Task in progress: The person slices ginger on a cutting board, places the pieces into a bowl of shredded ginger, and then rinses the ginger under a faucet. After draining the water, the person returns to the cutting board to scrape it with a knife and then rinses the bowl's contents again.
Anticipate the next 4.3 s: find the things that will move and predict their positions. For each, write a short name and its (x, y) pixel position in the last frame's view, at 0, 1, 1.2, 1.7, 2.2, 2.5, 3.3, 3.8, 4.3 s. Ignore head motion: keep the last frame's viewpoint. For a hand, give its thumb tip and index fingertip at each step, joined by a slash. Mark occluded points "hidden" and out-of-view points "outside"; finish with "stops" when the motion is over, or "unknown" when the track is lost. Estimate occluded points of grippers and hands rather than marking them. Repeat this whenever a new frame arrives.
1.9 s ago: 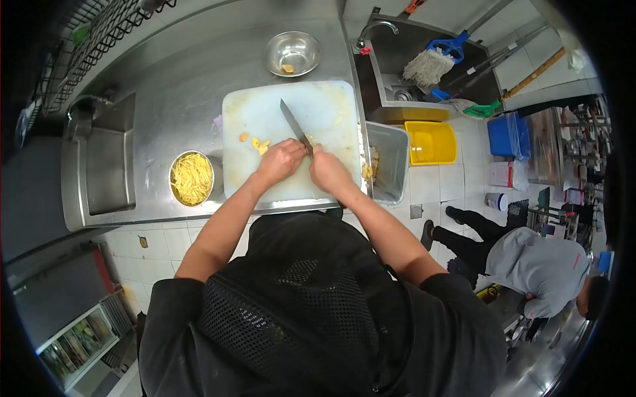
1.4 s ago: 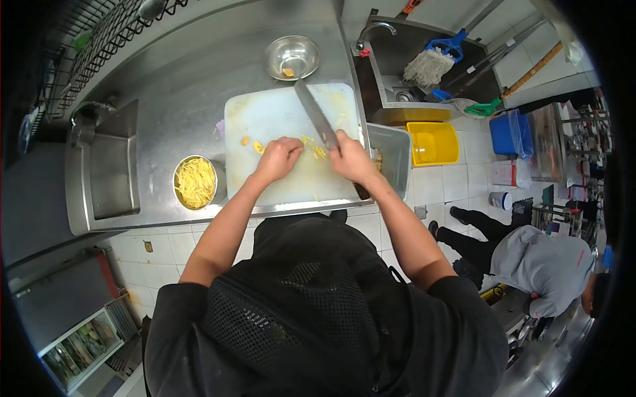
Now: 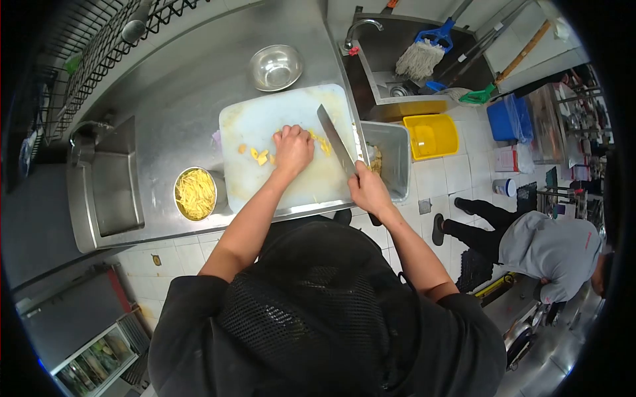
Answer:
large kitchen knife with wooden handle: (344, 159) (334, 169) (325, 154) (331, 151) (333, 165) (330, 166) (323, 163) stops
ginger chunk: (276, 78) (276, 78) (276, 78) (291, 116) (307, 155) (309, 159) stops
left hand: (309, 140)/(309, 137) (313, 153)/(316, 149) (312, 152)/(315, 148) (288, 133)/(290, 128) (305, 158)/(308, 149) (304, 158)/(303, 148) (307, 156)/(308, 152) stops
right hand: (352, 174)/(356, 172) (345, 188)/(348, 183) (338, 173)/(340, 169) (341, 167)/(346, 163) (344, 181)/(348, 175) (344, 183)/(347, 176) (338, 183)/(337, 177) stops

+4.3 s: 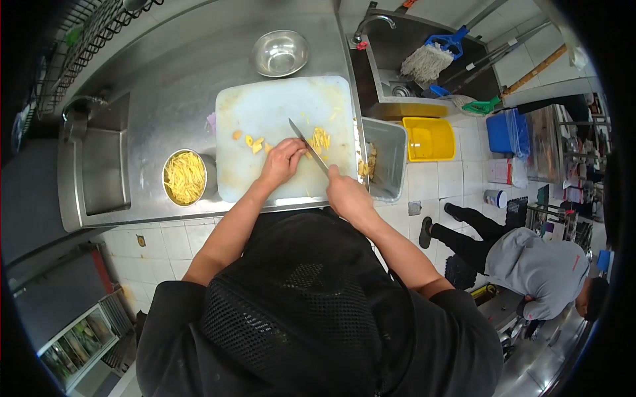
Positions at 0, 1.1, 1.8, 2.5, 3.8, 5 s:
large kitchen knife with wooden handle: (319, 162) (316, 156) (317, 162) (311, 152) (343, 167) (337, 175)
bunch of ginger slices: (320, 139) (320, 139) (320, 139) (320, 139) (312, 146) (307, 153)
right hand: (336, 184)/(336, 176) (333, 175)/(335, 167) (333, 181)/(334, 174) (324, 168)/(329, 163) (354, 186)/(358, 181) (350, 198)/(354, 192)

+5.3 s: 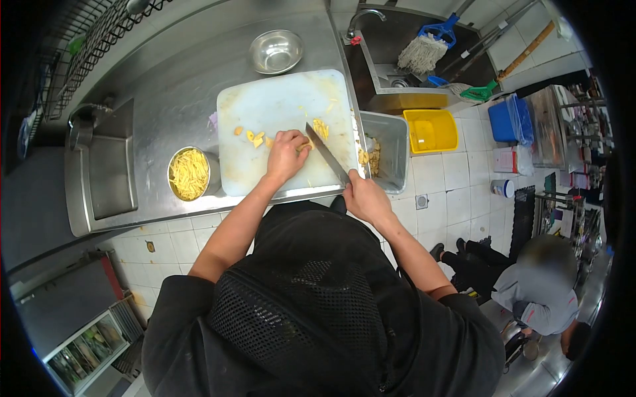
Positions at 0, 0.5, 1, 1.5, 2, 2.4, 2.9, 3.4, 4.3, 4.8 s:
large kitchen knife with wooden handle: (334, 164) (331, 169) (335, 166) (328, 160) (312, 144) (309, 141) (307, 141) (307, 142) (302, 133) (302, 132)
right hand: (349, 186)/(353, 180) (346, 191)/(351, 185) (350, 187)/(353, 181) (344, 185)/(347, 179) (332, 163)/(332, 159) (324, 159)/(325, 155) (321, 158)/(322, 152) (319, 158)/(319, 153) (317, 155)/(317, 150) (311, 151)/(313, 145)

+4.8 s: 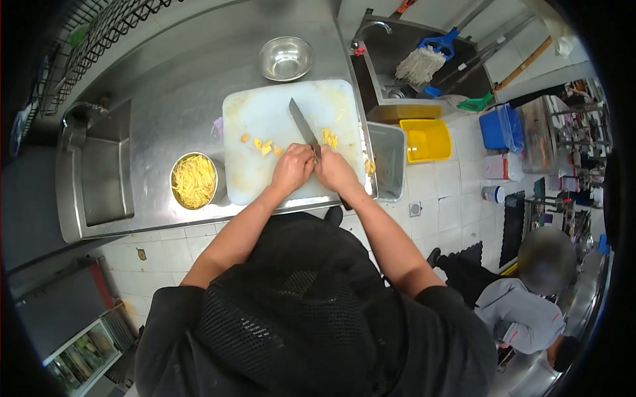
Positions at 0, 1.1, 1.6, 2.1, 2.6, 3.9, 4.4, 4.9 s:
large kitchen knife with wooden handle: (312, 141) (312, 145) (309, 143) (308, 146) (307, 148) (306, 152) stops
left hand: (309, 159)/(312, 154) (301, 162)/(306, 158) (302, 159)/(309, 155) (303, 160)/(307, 156) (301, 159)/(305, 155) stops
right hand: (321, 161)/(322, 155) (326, 164)/(326, 158) (321, 163)/(322, 158) (319, 170)/(319, 162) (316, 171)/(319, 164) (316, 175)/(317, 170) (317, 182)/(319, 175) (315, 174)/(317, 167)

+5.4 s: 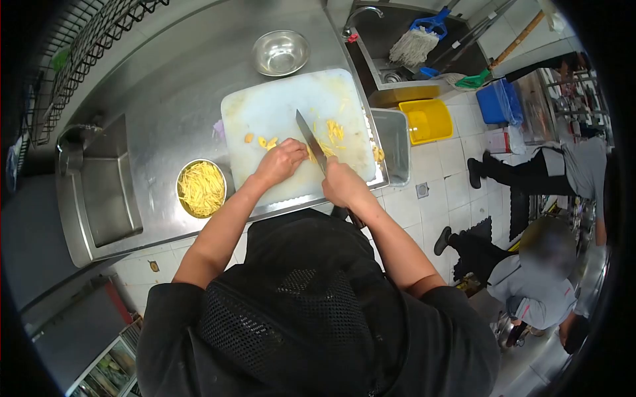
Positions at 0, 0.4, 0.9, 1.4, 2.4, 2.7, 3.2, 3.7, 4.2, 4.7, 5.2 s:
large kitchen knife with wooden handle: (318, 153) (309, 139) (308, 137) (307, 137) (346, 144) (355, 134) (347, 133) (343, 132) (334, 143) (389, 151) (382, 173)
bunch of ginger slices: (316, 154) (313, 154) (316, 144) (323, 143) (337, 135) (341, 133) (348, 126) (348, 128) (338, 126) (333, 131) (335, 135)
left hand: (302, 157)/(305, 153) (301, 157)/(305, 154) (302, 154)/(307, 150) (301, 156)/(305, 154) (318, 169)/(319, 162) (328, 193)/(332, 186) (331, 153)/(325, 147) (302, 149)/(302, 140) (357, 181)/(356, 141) (329, 120)/(312, 95) (339, 130)/(316, 107)
right hand: (330, 175)/(331, 167) (321, 165)/(323, 159) (319, 160)/(320, 154) (316, 158)/(318, 151) (360, 155)/(361, 150) (376, 162)/(368, 144) (378, 151)/(378, 139) (369, 154)/(375, 140) (364, 161)/(369, 150) (406, 179)/(414, 167) (393, 190)/(388, 181)

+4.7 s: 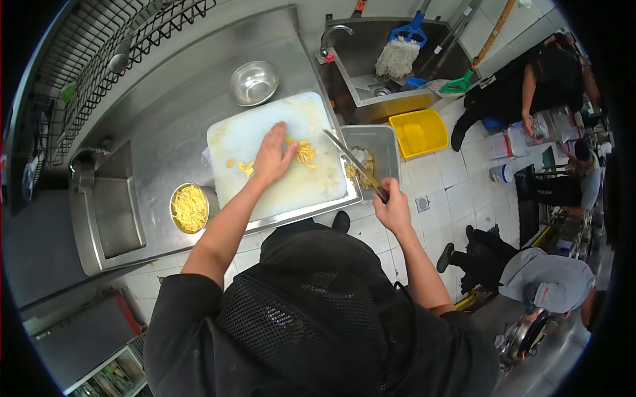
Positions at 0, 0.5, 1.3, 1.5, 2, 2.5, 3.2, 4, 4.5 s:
large kitchen knife with wooden handle: (359, 167) (353, 190) (256, 203) (286, 167) (310, 157) stops
left hand: (296, 142)/(281, 121) (307, 151)/(285, 132) (179, 184)/(177, 183) (167, 196)/(166, 192) (182, 219)/(176, 212) (192, 215)/(193, 211) (193, 215)/(192, 215) (182, 209)/(180, 211) (166, 214)/(166, 214)
right hand: (376, 194)/(384, 181) (364, 205)/(360, 197) (272, 215)/(264, 209) (310, 186)/(303, 171) (250, 196)/(242, 187) (196, 208)/(195, 206) (198, 205)/(199, 205) (222, 205)/(219, 198) (231, 194)/(226, 192)

